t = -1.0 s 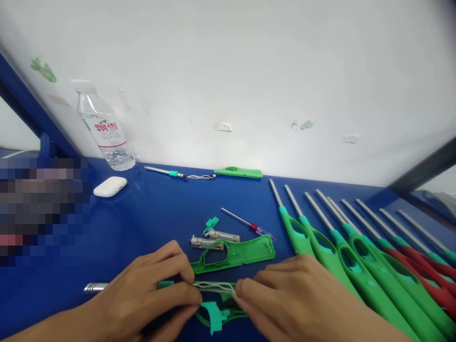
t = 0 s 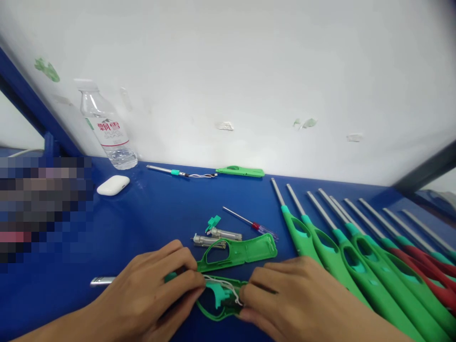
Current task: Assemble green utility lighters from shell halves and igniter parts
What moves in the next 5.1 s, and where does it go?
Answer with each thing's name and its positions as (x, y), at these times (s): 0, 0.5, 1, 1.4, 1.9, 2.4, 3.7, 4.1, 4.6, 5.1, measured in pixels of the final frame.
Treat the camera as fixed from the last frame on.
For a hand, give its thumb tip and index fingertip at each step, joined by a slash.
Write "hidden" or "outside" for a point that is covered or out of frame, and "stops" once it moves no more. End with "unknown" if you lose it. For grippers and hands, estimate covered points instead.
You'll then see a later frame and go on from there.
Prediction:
green lighter shell half: (232, 296) (232, 295) (232, 296) (233, 295) (232, 296) (232, 297) (232, 304) (234, 303) stops
metal nozzle tube with teal collar and igniter wires: (170, 278) (169, 277) (172, 278) (172, 278) (170, 279) (170, 280) (174, 288) (173, 289) (173, 292) (167, 289)
teal plastic trigger: (218, 294) (219, 292) (221, 293) (220, 294) (219, 294) (219, 293) (221, 302) stops
left hand: (195, 275)/(210, 288) (199, 271)/(209, 287) (198, 272)/(212, 286) (196, 275)/(212, 287) (200, 274)/(209, 288) (201, 268)/(208, 288) (190, 276)/(209, 292) (188, 283)/(210, 294) (201, 290)/(217, 295) (177, 287)/(208, 288)
right hand: (237, 313)/(256, 316) (242, 301)/(260, 314) (243, 302)/(256, 312) (243, 298)/(254, 309) (248, 300)/(264, 320) (247, 302)/(259, 319) (238, 312)/(252, 318) (242, 311)/(255, 322) (237, 319)/(252, 318) (244, 312)/(258, 321)

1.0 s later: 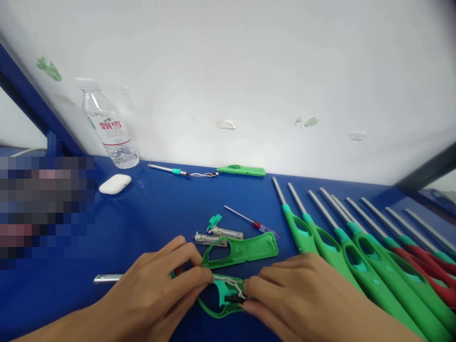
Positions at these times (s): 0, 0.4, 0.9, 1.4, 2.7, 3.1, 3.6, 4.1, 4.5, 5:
green lighter shell half: (234, 294) (234, 293) (234, 294) (233, 294) (233, 302) (235, 301) stops
metal nozzle tube with teal collar and igniter wires: (173, 276) (175, 275) (173, 276) (172, 278) (175, 285) (174, 286) (175, 288) (169, 286) (181, 287) (182, 285)
teal plastic trigger: (222, 291) (221, 292) (220, 292) (220, 290) (223, 300) stops
left hand: (200, 270)/(214, 284) (198, 273)/(213, 285) (201, 271)/(210, 286) (202, 266)/(209, 285) (192, 274)/(211, 289) (190, 281)/(212, 292) (202, 288)/(219, 292) (178, 285)/(209, 285) (174, 274)/(185, 296) (181, 276)/(183, 298)
right hand: (244, 300)/(257, 310) (244, 296)/(255, 307) (249, 298)/(266, 318) (248, 300)/(260, 316) (240, 310)/(253, 316) (244, 308)/(256, 320) (238, 317)/(253, 316) (245, 309)/(259, 318) (250, 311)/(267, 324) (246, 315)/(260, 321)

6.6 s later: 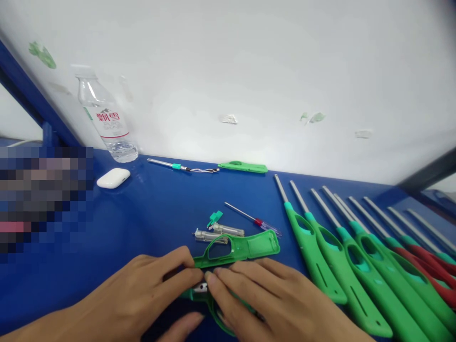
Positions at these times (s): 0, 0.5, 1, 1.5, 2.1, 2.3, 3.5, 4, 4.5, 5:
green lighter shell half: (227, 312) (226, 306) (226, 305) (226, 306) (229, 306) (228, 305) (231, 308) (259, 304) stops
metal nozzle tube with teal collar and igniter wires: (188, 292) (187, 286) (190, 286) (185, 281) (187, 280) (186, 280) (187, 282) stops
left hand: (188, 302)/(203, 279) (186, 287)/(204, 273) (188, 282)/(204, 289) (175, 279)/(203, 293) (181, 275)/(206, 292) (185, 278)/(208, 289) (177, 283)/(203, 304) (182, 286)/(212, 290) (175, 264)/(202, 250) (178, 258)/(204, 238)
right hand: (234, 293)/(208, 278) (215, 315)/(208, 276) (206, 327)/(208, 281) (212, 330)/(210, 280) (217, 335)/(211, 282) (219, 330)/(209, 273) (235, 303)/(209, 287) (257, 240)/(245, 236) (248, 252)/(237, 238) (245, 256)/(231, 247)

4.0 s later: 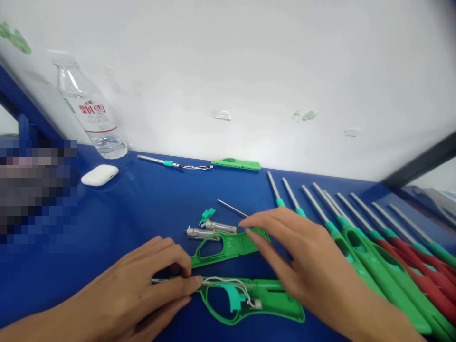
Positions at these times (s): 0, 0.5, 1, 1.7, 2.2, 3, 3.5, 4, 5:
green lighter shell half: (251, 299) (251, 299) (251, 299) (251, 299) (251, 299) (251, 299) (252, 299) (239, 310) (233, 316)
metal nozzle tube with teal collar and igniter wires: (175, 281) (177, 283) (177, 283) (177, 283) (177, 283) (177, 283) (179, 285) (159, 282) (161, 288)
clear gas tank with white valve: (221, 227) (221, 227) (221, 227) (235, 225) (240, 222) (243, 234) (242, 256) (253, 241) (243, 283)
tiny silver screw: hidden hidden hidden (200, 221) (194, 222) (185, 225) (187, 221) stops
left hand: (174, 284)/(205, 287) (167, 263)/(195, 248) (170, 256)/(197, 236) (173, 241)/(200, 228) (173, 229)/(199, 218) (175, 226)/(189, 225) (180, 279)/(206, 274) (178, 281)/(188, 297) (187, 295)/(204, 296)
right hand: (250, 236)/(237, 233) (241, 248)/(230, 235) (237, 253)/(224, 244) (251, 234)/(241, 238) (258, 227)/(240, 213) (257, 223)/(259, 248) (249, 228)/(263, 282) (253, 225)/(257, 281) (233, 297)/(244, 300)

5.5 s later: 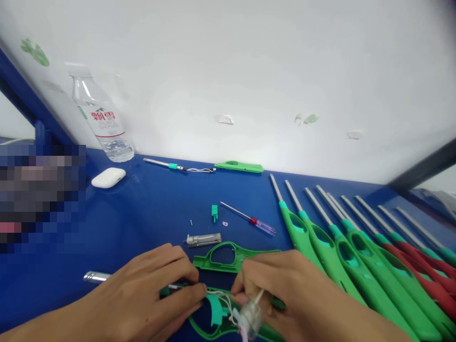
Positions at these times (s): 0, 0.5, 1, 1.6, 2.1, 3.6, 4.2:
green lighter shell half: (232, 315) (234, 318) (215, 321) (215, 316) (221, 308) (228, 305) (229, 306)
clear gas tank with white valve: (251, 316) (264, 289) (239, 321) (241, 332) (246, 314) (229, 279) (229, 278)
left hand: (187, 289)/(208, 298) (188, 288)/(211, 292) (216, 332)/(217, 303) (176, 285)/(211, 287) (187, 283)/(215, 281) (191, 270)/(209, 276) (195, 269)/(207, 279)
right hand: (254, 299)/(249, 320) (230, 302)/(262, 314) (246, 321)/(238, 329) (229, 319)/(231, 331) (230, 274)/(238, 297) (231, 274)/(232, 285) (227, 278)/(230, 283)

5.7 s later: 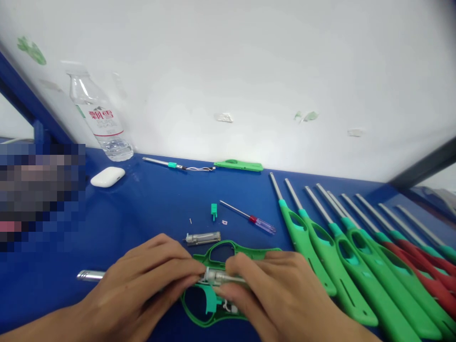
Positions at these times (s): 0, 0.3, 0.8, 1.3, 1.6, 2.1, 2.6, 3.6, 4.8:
green lighter shell half: (225, 306) (225, 304) (225, 303) (225, 303) (224, 303) (225, 304) (226, 305) (239, 307) (235, 303)
clear gas tank with white valve: (224, 276) (226, 276) (223, 278) (221, 278) (221, 278) (220, 279) (219, 281) hidden (243, 291)
left hand: (188, 272)/(203, 272) (193, 262)/(200, 272) (188, 271)/(200, 278) (190, 270)/(201, 279) (191, 271)/(202, 279) (186, 275)/(200, 280) (180, 277)/(199, 282) (180, 280)/(215, 287) (196, 280)/(206, 291)
right hand: (225, 286)/(232, 287) (233, 283)/(234, 287) (227, 285)/(231, 288) (226, 288)/(228, 286) (220, 291)/(229, 291) (221, 289)/(231, 291) (217, 293)/(227, 288) unknown

